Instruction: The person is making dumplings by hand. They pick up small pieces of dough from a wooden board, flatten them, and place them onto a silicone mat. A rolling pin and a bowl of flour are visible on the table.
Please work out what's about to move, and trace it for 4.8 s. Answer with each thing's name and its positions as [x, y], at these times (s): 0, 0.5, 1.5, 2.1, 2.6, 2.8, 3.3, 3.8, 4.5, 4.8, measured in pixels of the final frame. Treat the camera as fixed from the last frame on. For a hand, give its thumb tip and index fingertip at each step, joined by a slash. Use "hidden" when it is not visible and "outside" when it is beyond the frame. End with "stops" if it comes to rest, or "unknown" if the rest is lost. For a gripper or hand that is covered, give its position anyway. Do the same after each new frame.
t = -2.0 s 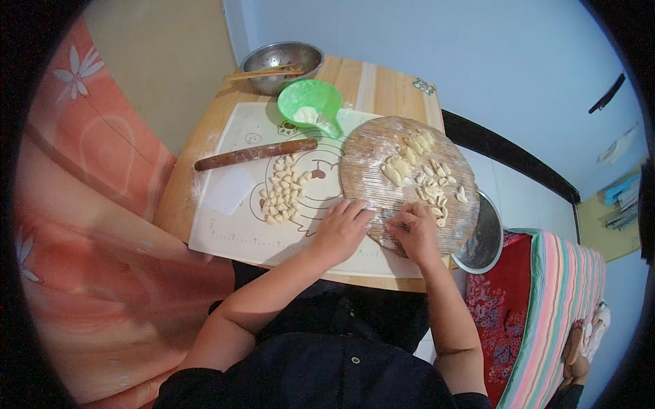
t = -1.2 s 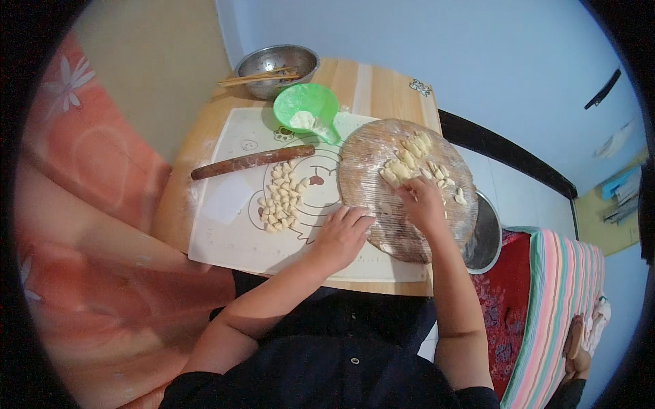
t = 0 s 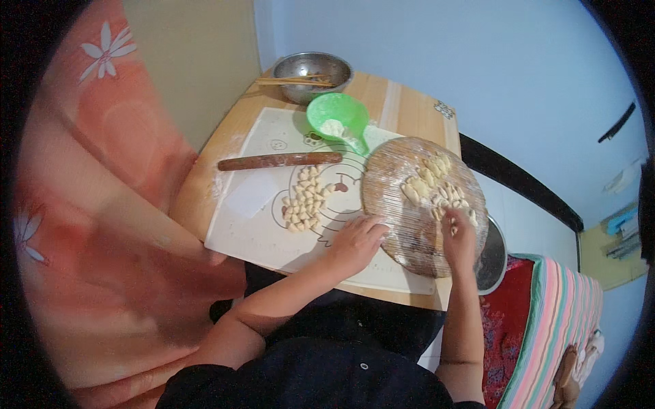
left hand: [376, 239]/[384, 228] [319, 207]/[325, 199] [380, 240]/[386, 223] [380, 240]/[385, 225] [380, 240]/[388, 224] [381, 240]/[386, 225] [377, 235]/[382, 221] [322, 212]/[325, 205] [377, 236]/[385, 217] [379, 238]/[386, 218]
right hand: [443, 219]/[444, 209] [417, 253]/[418, 245] [397, 244]/[402, 232] [404, 216]/[415, 207] [409, 230]/[407, 224] [409, 234]/[410, 227] [453, 223]/[455, 212] [410, 252]/[411, 243] [396, 234]/[403, 228] [394, 239]/[408, 228]

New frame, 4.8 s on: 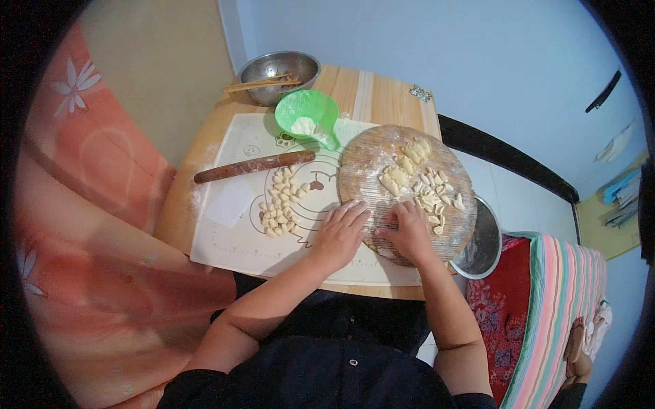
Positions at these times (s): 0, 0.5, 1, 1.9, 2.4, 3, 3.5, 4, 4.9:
left hand: [362, 233]/[367, 212] [362, 233]/[366, 212] [362, 232]/[366, 212] [354, 228]/[360, 212] [308, 195]/[312, 184] [370, 232]/[378, 215] [362, 238]/[370, 222] stops
right hand: [378, 232]/[392, 219] [381, 216]/[396, 201] [400, 212]/[401, 208] [424, 201]/[423, 192] [395, 244]/[394, 233] [393, 228]/[394, 218] [385, 234]/[400, 211] [386, 216]/[399, 185] [428, 180]/[429, 178]

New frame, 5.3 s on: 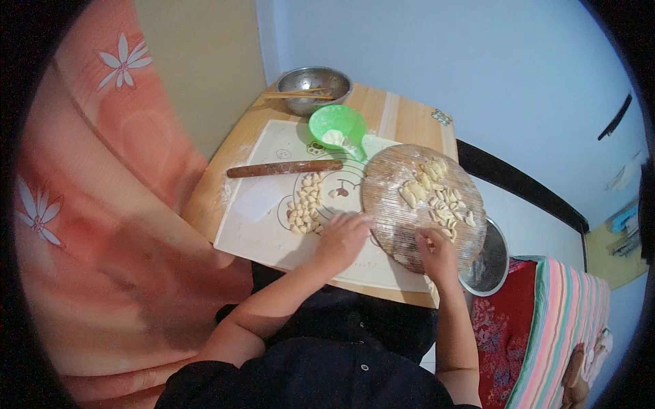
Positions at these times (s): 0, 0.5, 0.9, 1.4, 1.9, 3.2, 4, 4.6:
small dough piece: [334, 193] [359, 209] [379, 222] [402, 238] [396, 227] hidden hidden hidden
left hand: [361, 234]/[368, 223] [335, 201]/[340, 195] [398, 243]/[404, 232] [379, 240]/[384, 223] [380, 240]/[385, 223] [379, 239]/[384, 224] [332, 204]/[337, 200] [378, 229]/[382, 219]
right hand: [420, 237]/[420, 229] [406, 254]/[408, 245] [411, 246]/[413, 237] [398, 242]/[405, 226] [399, 230]/[409, 176] [439, 207]/[441, 201] [403, 263]/[405, 248] [399, 243]/[402, 231]

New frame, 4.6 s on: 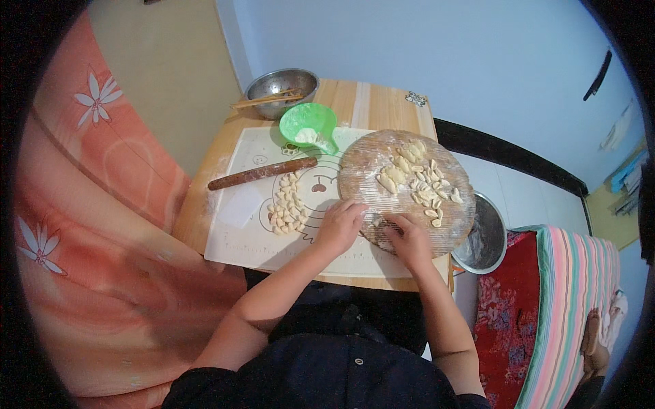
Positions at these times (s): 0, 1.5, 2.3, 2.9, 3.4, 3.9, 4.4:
small dough piece: [365, 212] [387, 211] [381, 229] [381, 224] [415, 218] stops
left hand: [363, 220]/[366, 209] [361, 230]/[365, 209] [380, 231]/[386, 222] [378, 230]/[380, 219] [363, 231]/[367, 219] [297, 213]/[302, 205] [368, 220]/[364, 215]
right hand: [386, 231]/[388, 219] [392, 204]/[383, 209] [382, 226]/[392, 206] [383, 231]/[382, 223] [422, 220]/[423, 216] [420, 240]/[419, 233] [401, 250]/[402, 240]

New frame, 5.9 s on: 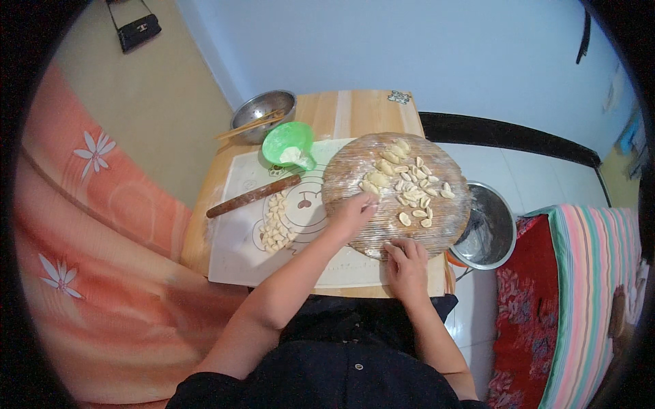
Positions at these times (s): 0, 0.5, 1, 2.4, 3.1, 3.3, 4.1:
small dough piece: hidden hidden [347, 222] hidden [392, 209] stops
left hand: [372, 210]/[372, 201] [290, 222]/[291, 218] [345, 225]/[344, 222] [354, 226]/[358, 216] [295, 238]/[297, 232] [302, 240]/[302, 233] [358, 229]/[335, 190]

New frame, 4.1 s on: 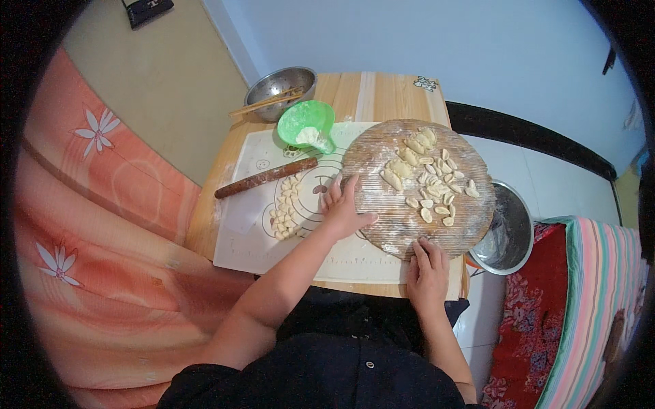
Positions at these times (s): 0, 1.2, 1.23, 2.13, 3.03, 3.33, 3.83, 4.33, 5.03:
small dough piece: [372, 217] [360, 209] [364, 211] [472, 216] stops
left hand: [374, 219]/[353, 176] [362, 207]/[361, 201] [361, 209]/[361, 201] [423, 205]/[429, 197] [329, 193]/[331, 184] [337, 192]/[339, 184] [371, 208]/[369, 203] [306, 135]/[309, 128] [321, 147]/[321, 145]

